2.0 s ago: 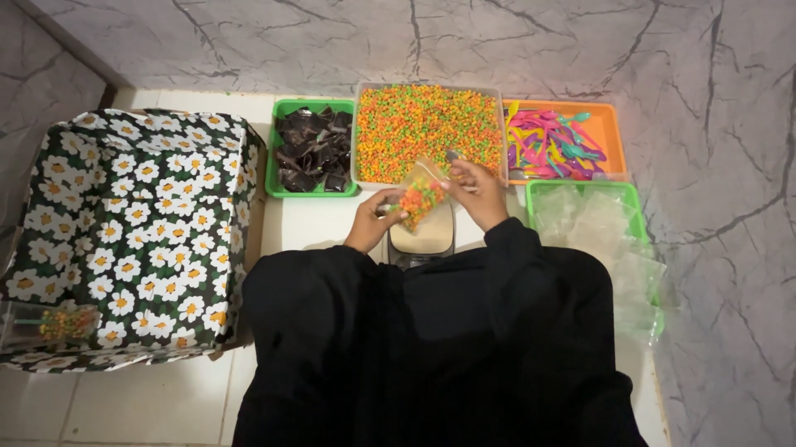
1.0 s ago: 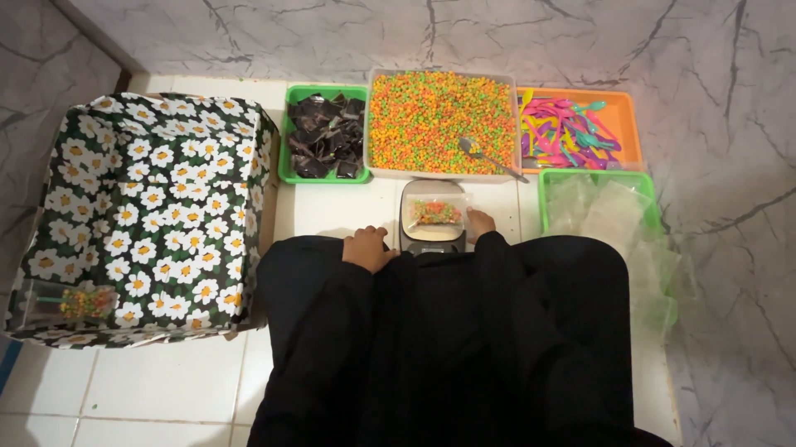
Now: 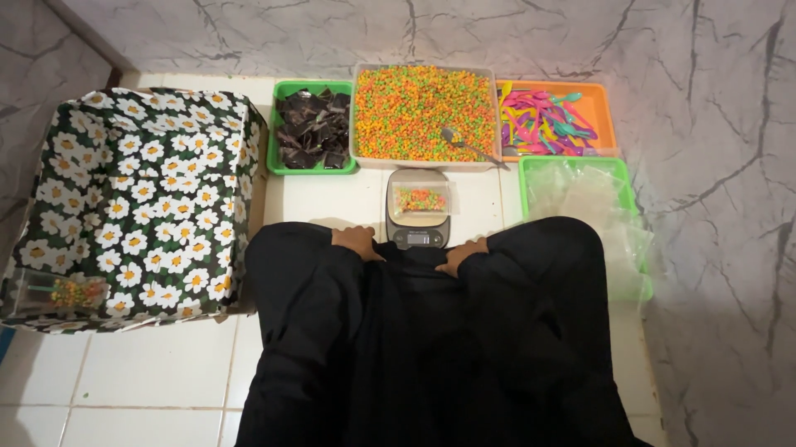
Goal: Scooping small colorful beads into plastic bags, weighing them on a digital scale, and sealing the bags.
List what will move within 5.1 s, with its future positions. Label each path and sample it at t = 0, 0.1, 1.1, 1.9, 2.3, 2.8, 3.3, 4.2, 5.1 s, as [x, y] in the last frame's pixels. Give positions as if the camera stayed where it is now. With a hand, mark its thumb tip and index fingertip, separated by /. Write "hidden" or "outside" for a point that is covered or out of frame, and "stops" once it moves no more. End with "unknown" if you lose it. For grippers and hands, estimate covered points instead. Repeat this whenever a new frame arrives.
clear bag of colorful beads: [422, 199] [422, 199] [431, 188] [314, 158] [230, 158] [230, 158] [245, 156] [402, 185] [430, 202]
dark brown sachet: hidden hidden hidden hidden hidden hidden [321, 153] [433, 182] [438, 208]
left hand: [383, 258]/[371, 235] [383, 257]/[371, 233] [381, 237]/[368, 224] [330, 188]/[297, 146] [262, 169]/[202, 156] [265, 174]/[207, 160] [277, 176]/[232, 152] [428, 211]/[400, 164] [439, 228]/[420, 174]
right hand: [436, 266]/[452, 261] [438, 263]/[453, 257] [454, 196]/[456, 192] [362, 175]/[362, 166] [331, 152]/[328, 147] [290, 161]/[298, 160] [331, 158]/[334, 143] [437, 181]/[445, 162] [444, 207]/[449, 191]

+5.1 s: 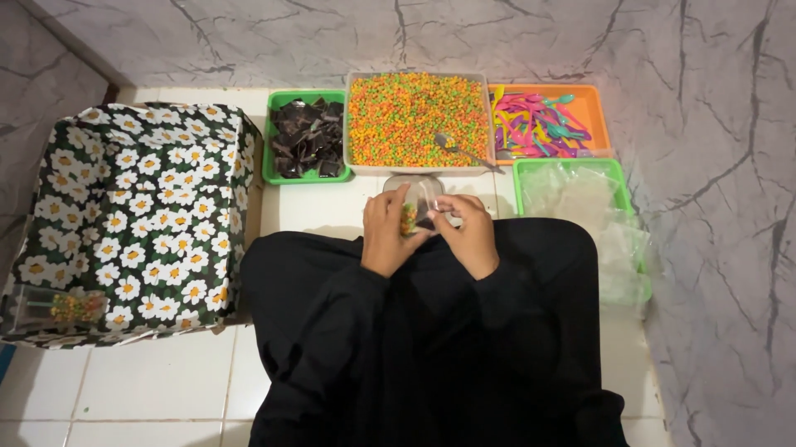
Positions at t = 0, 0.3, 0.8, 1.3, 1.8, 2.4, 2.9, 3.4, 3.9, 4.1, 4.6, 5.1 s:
clear bag of colorful beads: [417, 211] [418, 215] [423, 219] [429, 229] [428, 230] [428, 233] [426, 236] [426, 235] [424, 235] [421, 233] [289, 187] [62, 295]
dark brown sachet: [425, 216] [426, 218] [428, 221] [436, 228] [437, 221] [432, 223] [432, 227] [429, 223] [428, 224] [427, 224] [287, 183] [55, 296]
left hand: [428, 235]/[407, 184] [433, 240]/[413, 189] [443, 240]/[421, 194] [430, 221]/[426, 203] [432, 217]/[425, 208] [429, 211]/[429, 207] [430, 213]/[431, 207] [424, 207]/[426, 202] [427, 208]/[426, 205] [429, 209]/[425, 203] [272, 180]/[269, 176] [38, 309]/[32, 303]
right hand: [431, 215]/[436, 199] [436, 213]/[432, 206] [441, 214]/[440, 198] [441, 216]/[444, 190] [450, 212]/[458, 181] [443, 213]/[458, 176] [443, 215]/[461, 178] [441, 214]/[464, 178] [440, 214]/[459, 184] [442, 213]/[460, 181] [465, 218]/[465, 210] [459, 224]/[459, 219]

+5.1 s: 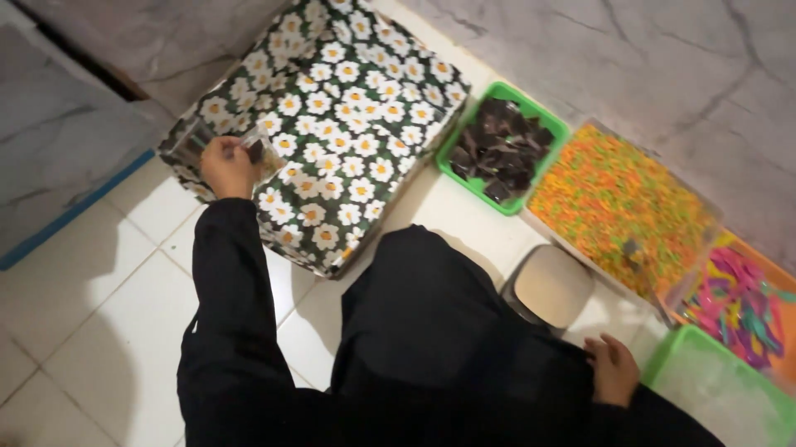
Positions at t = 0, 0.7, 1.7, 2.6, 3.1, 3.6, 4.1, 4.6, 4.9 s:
clear bag of colorful beads: [259, 155] [248, 172] [268, 178] stops
clear plastic bag: hidden hidden hidden hidden outside [714, 361] [619, 320] [625, 314] [621, 349]
left hand: [238, 153]/[238, 147] [261, 172]/[233, 129] [518, 274]/[531, 253] [482, 252]/[475, 231] [479, 256]/[473, 236] [555, 297]/[559, 271] [593, 309]/[594, 303] [605, 352]/[594, 344] [613, 361]/[596, 351]
right hand: [600, 343]/[602, 336] [597, 343]/[600, 334] [663, 370]/[680, 366] outside outside [753, 417]/[763, 411] [686, 365]/[731, 366] [611, 348]/[638, 330] [631, 356]/[635, 331]

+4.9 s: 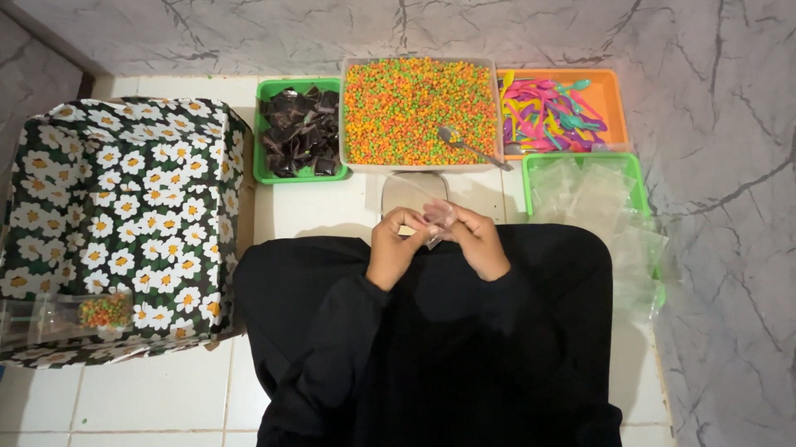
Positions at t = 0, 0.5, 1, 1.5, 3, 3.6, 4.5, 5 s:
clear plastic bag: [434, 219] [446, 225] [428, 207] [428, 202] [394, 166] [396, 176] [413, 207] [347, 193]
small pink plastic spoon: hidden hidden hidden hidden hidden [517, 147] [414, 227] [347, 202]
left hand: [436, 231]/[421, 233] [450, 260]/[440, 191] [442, 243]/[429, 180] [428, 234]/[408, 169] [411, 183]/[381, 139] [414, 189]/[389, 146] [429, 240]/[413, 181] [369, 205]/[335, 162]
right hand: [443, 217]/[434, 198] [448, 228]/[443, 207] [441, 221]/[448, 207] [455, 211]/[455, 209] [507, 146]/[512, 135] [507, 147]/[511, 136] [426, 218]/[423, 213] [497, 183]/[497, 178]

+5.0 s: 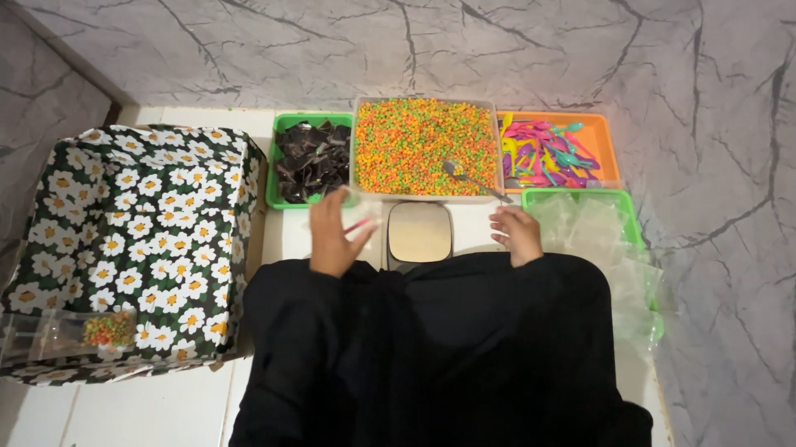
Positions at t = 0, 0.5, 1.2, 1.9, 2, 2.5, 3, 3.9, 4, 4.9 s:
metal spoon: [475, 181] [470, 179] [462, 167] [492, 134] [491, 133] [472, 139] [502, 152] [488, 153] [489, 148] [506, 159]
clear plastic bag: [357, 217] [345, 206] [352, 199] [405, 153] [410, 148] [434, 142] [406, 140] [417, 156] [419, 153] [412, 151]
small pink plastic spoon: [357, 226] [343, 217] [350, 206] [407, 160] [412, 154] [407, 150] [403, 146] hidden hidden [405, 159]
left hand: [377, 230]/[348, 188] [356, 216]/[326, 186] [368, 212]/[336, 178] [415, 165]/[404, 134] [421, 161]/[408, 128] [445, 160]/[428, 123] [422, 158]/[395, 122] [427, 174]/[413, 141] [428, 169]/[417, 137] [423, 167]/[404, 134]
right hand: [498, 213]/[498, 208] [505, 188]/[499, 200] [481, 164]/[484, 166] [533, 137]/[525, 145] [534, 131]/[524, 138] [504, 127]/[499, 132] [523, 148]/[520, 156] [527, 153]/[521, 158] [531, 145]/[524, 150] [537, 159]/[530, 161]

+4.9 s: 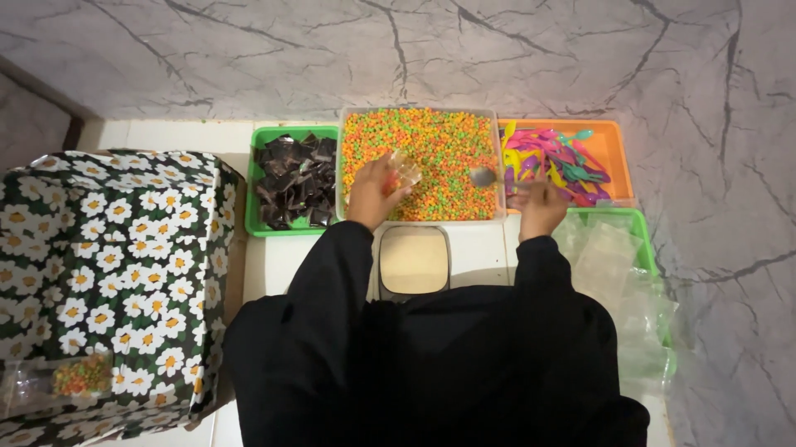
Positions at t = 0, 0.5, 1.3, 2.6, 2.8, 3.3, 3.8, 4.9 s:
metal spoon: [502, 181] [479, 190] [483, 168] [485, 175] [483, 167] [464, 166] [498, 188] [473, 170]
clear plastic bag: [398, 175] [393, 180] [429, 167] [402, 181] [418, 172] [423, 168] [380, 165] [423, 169]
left hand: [411, 193]/[390, 155] [404, 199]/[384, 165] [442, 190]/[421, 148] [411, 197]/[396, 169] [428, 196]/[410, 165] [436, 187]/[408, 146] [396, 180]/[364, 146] [426, 193]/[405, 155]
right hand: [537, 183]/[530, 185] [501, 193]/[499, 192] [522, 170]/[516, 170] [522, 181]/[515, 181] [527, 171]/[518, 173] [499, 170]/[492, 168] [523, 188]/[518, 188] [513, 170]/[506, 174]

